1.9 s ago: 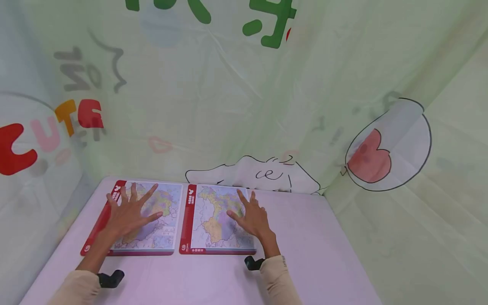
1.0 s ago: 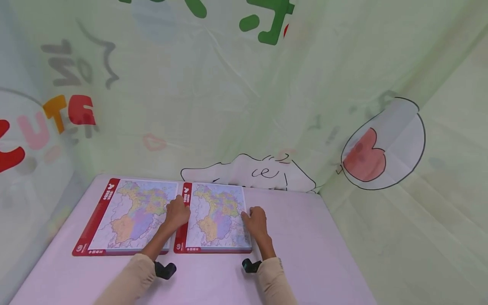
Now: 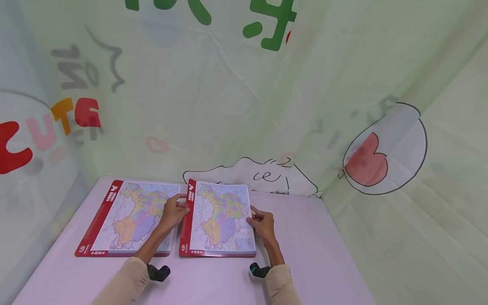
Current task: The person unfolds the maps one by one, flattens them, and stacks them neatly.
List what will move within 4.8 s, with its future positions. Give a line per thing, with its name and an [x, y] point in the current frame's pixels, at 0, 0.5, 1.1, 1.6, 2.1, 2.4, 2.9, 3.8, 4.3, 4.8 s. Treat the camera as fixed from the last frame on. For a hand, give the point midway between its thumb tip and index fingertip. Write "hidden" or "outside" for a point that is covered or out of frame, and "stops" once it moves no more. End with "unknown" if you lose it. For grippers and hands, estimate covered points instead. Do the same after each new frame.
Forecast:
red-bordered folding map: [133, 217] [133, 217] [133, 217] [133, 217] [133, 217] [133, 217] [133, 217] [133, 217] [133, 217] [106, 218]
left hand: [200, 201] [197, 200] [183, 195] [160, 192] [152, 192] [149, 192] [148, 193] [146, 199] [133, 198] [133, 204]
right hand: [261, 212] [263, 209] [279, 207] [293, 208] [305, 211] [312, 214] [320, 216] [320, 220] [322, 213] [222, 215]

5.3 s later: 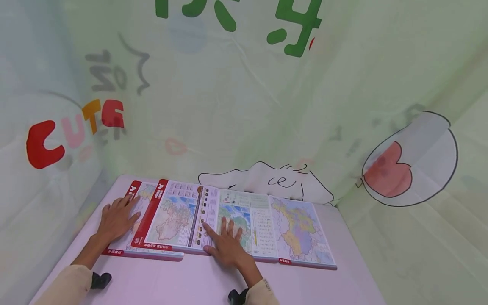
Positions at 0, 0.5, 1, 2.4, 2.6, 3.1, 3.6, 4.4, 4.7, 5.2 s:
red-bordered folding map: [137, 219] [144, 242] [147, 252] [140, 254] [138, 256] [137, 268] [146, 282] [201, 242] [216, 225] [219, 221]
left hand: [151, 207] [148, 219] [146, 227] [124, 232] [123, 233] [118, 237] [114, 251] [165, 210] [185, 202] [191, 203]
right hand: [214, 232] [215, 233] [216, 233] [193, 259] [195, 259] [205, 254] [217, 261] [251, 227] [256, 219] [256, 222]

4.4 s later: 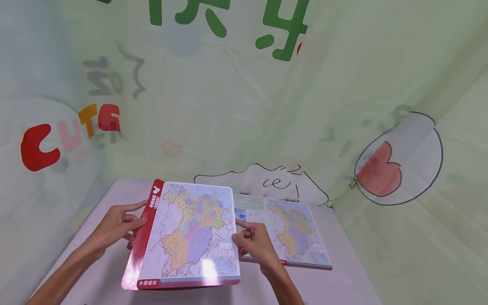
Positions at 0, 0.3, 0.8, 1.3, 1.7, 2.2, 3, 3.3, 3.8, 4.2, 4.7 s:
red-bordered folding map: [187, 232] [202, 221] [207, 221] [207, 220] [208, 219] [210, 217] [219, 217] [225, 217] [228, 218] [230, 219] hidden
left hand: [160, 210] [180, 203] [187, 205] [188, 206] [188, 206] [188, 205] [178, 202] [168, 202] [161, 202] [161, 204] unknown
right hand: [244, 226] [249, 218] [251, 222] [251, 219] [251, 219] [256, 218] [284, 218] [298, 220] [318, 225] [328, 228] unknown

